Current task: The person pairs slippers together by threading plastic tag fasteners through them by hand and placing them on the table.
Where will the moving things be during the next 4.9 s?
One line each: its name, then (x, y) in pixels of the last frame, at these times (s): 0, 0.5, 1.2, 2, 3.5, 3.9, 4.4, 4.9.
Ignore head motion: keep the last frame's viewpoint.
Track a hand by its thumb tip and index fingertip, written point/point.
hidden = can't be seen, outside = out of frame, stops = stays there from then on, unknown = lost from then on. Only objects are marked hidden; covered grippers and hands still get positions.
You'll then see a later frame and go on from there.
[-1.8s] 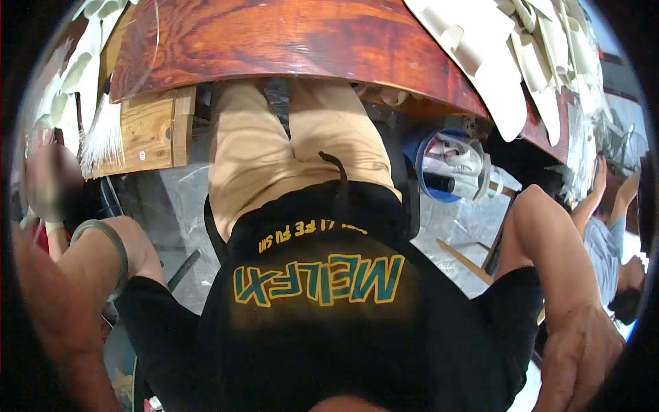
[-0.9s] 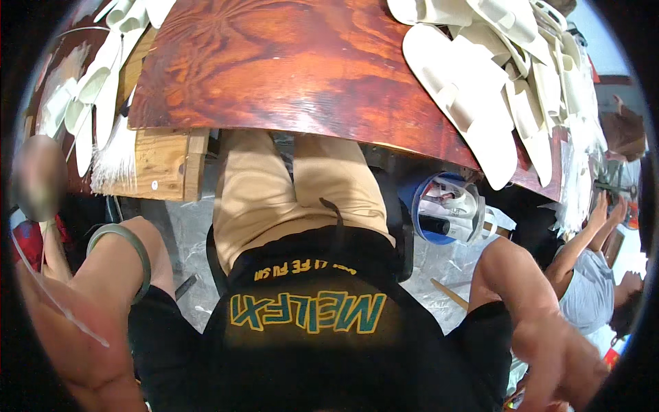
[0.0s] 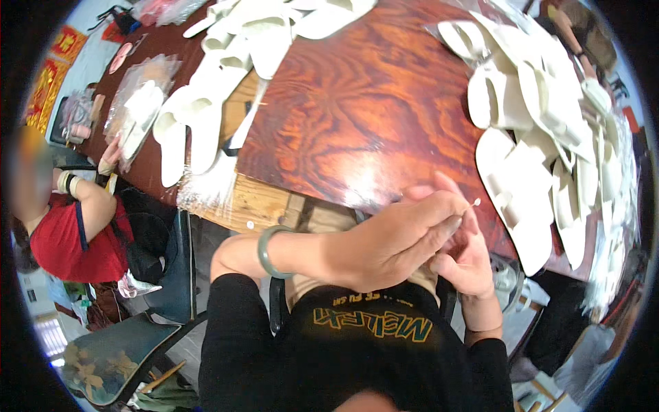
white slide slipper, size 41: (515, 196) (515, 196) (517, 194) (401, 162) (359, 133) (375, 138) stops
white slide slipper, size 41: (553, 111) (553, 111) (568, 123) (447, 108) (418, 92) (418, 92) (418, 92) (431, 102)
thin clear plastic tag fastener: (465, 208) (392, 138) hidden hidden hidden hidden hidden (472, 123)
left hand: (451, 222)/(458, 229) (378, 38)/(408, 54) (544, 124)/(575, 104) (392, 90)/(418, 69) (321, 53)/(322, 57) (316, 44)/(318, 64) (347, 48)/(350, 51) (391, 38)/(394, 47)
right hand: (427, 259)/(438, 182) (425, 200)/(412, 196) (521, 213)/(524, 214) (390, 164)/(393, 162) (437, 180)/(430, 166) (399, 129)/(395, 110) (413, 113)/(408, 103) (483, 113)/(482, 116)

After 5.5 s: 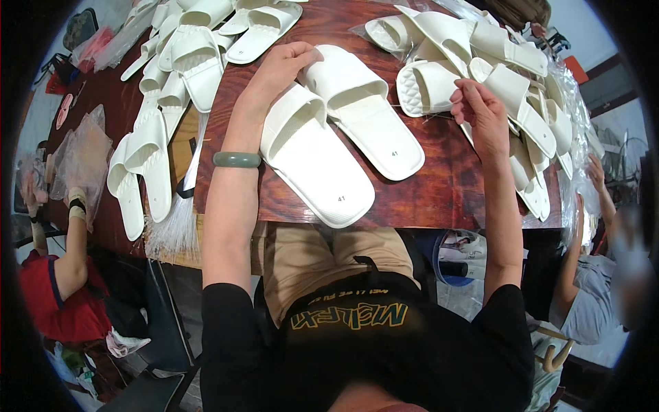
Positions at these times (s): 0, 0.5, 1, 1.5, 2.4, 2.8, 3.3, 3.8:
white slide slipper, size 41: (362, 109) (362, 108) (376, 127) (380, 133) (380, 133) (368, 125) stops
thin clear plastic tag fastener: (438, 111) (412, 105) (385, 99) (355, 95) hidden hidden hidden hidden
left hand: (317, 54)/(323, 61) (314, 51)/(321, 57) (320, 73)/(324, 82) (350, 79)/(343, 90) (336, 69)/(333, 76) (333, 74)/(320, 80) (338, 79)/(342, 84) (336, 81)/(338, 85)
right hand: (469, 84)/(456, 85) (458, 70)/(442, 54) (371, 102)/(358, 96) (364, 100)/(365, 90) (396, 119)/(394, 113) (389, 125)/(390, 123) (361, 114)/(368, 115) (357, 116)/(360, 114)

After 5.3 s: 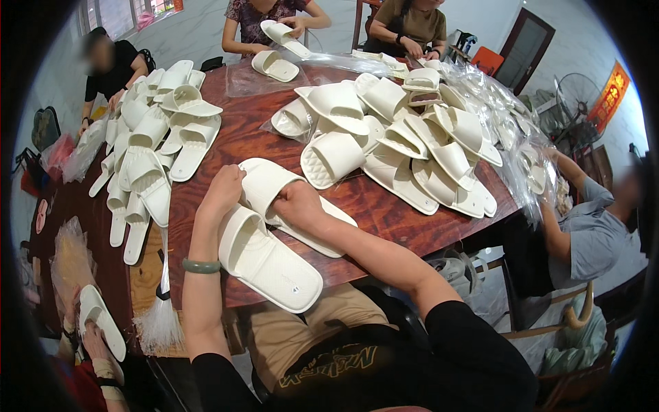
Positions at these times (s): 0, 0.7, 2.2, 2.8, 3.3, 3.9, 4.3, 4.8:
thin clear plastic tag fastener: hidden (228, 167) (239, 157) (234, 159) (232, 160) (238, 162) (242, 160) (234, 155)
left hand: (242, 171)/(239, 177) (223, 149)/(226, 159) (234, 157)/(241, 156) (226, 154)/(231, 162) (223, 155)/(229, 160) (232, 158)/(235, 164) (236, 156)/(240, 161) (222, 147)/(229, 154)
right hand: (275, 200)/(274, 197) (235, 167)/(236, 164) (241, 157)/(242, 163) (243, 159)/(241, 157) (239, 163)/(242, 156) (242, 160)/(246, 155) stops

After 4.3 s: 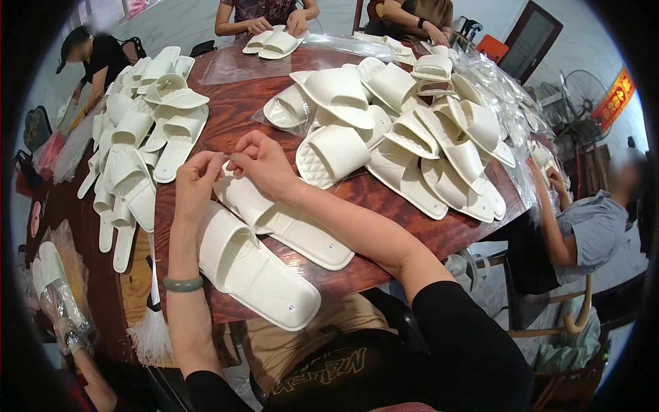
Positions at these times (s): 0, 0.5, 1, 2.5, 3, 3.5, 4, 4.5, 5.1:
white slide slipper, size 41: (253, 266) (253, 266) (253, 266) (111, 251) hidden hidden hidden hidden hidden
white slide slipper, size 41: (283, 216) (283, 216) (283, 216) (126, 252) hidden hidden hidden hidden hidden
thin clear plastic tag fastener: hidden hidden hidden hidden hidden hidden hidden (238, 256) (263, 274)
left hand: (221, 156)/(225, 161) (204, 146)/(212, 154) unknown
right hand: (231, 160)/(236, 154) (231, 160)/(234, 154) (232, 138)/(228, 138) (241, 173)/(241, 168) unknown

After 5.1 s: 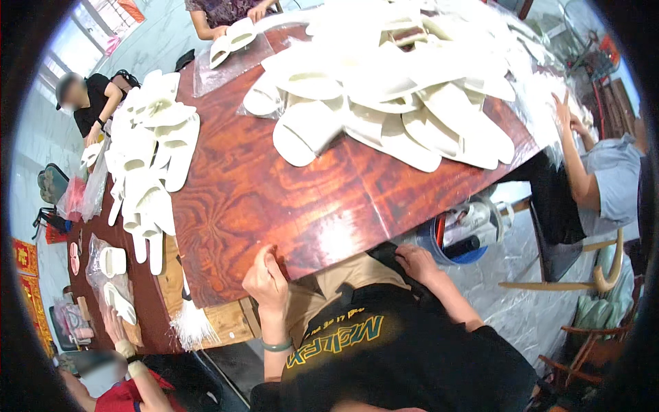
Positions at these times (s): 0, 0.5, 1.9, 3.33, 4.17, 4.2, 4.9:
smaller white slide slipper: hidden (395, 71) (230, 232) (212, 242) stops
smaller white slide slipper: hidden hidden (255, 214) (235, 219) stops
thin clear plastic tag fastener: (266, 247) (282, 246) hidden (247, 273) (230, 227) (226, 230) (209, 226)
left hand: (268, 253)/(270, 247) (277, 249)/(276, 244) (220, 244)/(212, 236) (223, 242)/(236, 233) (210, 219)/(221, 228) (209, 219)/(217, 233) (178, 193)/(186, 198)
right hand: (398, 258)/(400, 251) (413, 54)/(376, 7) (279, 218)/(265, 182) (253, 272)/(253, 269) (234, 233)/(237, 241) (234, 225)/(237, 234) (221, 231)/(220, 241)

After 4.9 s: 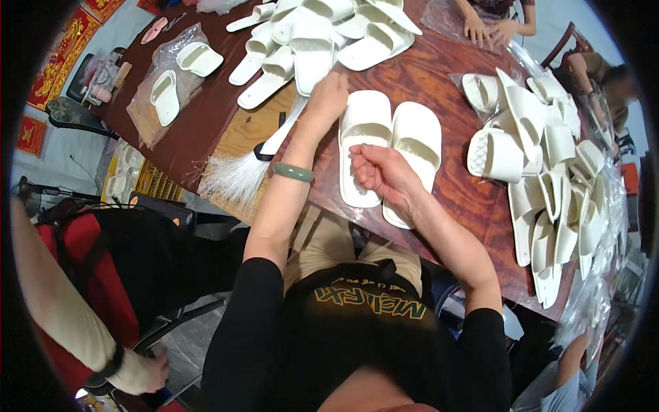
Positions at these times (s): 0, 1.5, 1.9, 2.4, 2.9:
thin clear plastic tag fastener: (348, 129) (355, 139) (379, 152) (405, 175) (395, 153)
left hand: (344, 75)/(341, 84) (378, 94)/(364, 98) (375, 90)/(370, 91) (412, 109)/(408, 111) (404, 104)/(401, 103)
right hand: (364, 147)/(353, 152) (366, 155)/(356, 159) (401, 190)/(388, 190) (406, 254)/(406, 224) (401, 210)/(398, 190)

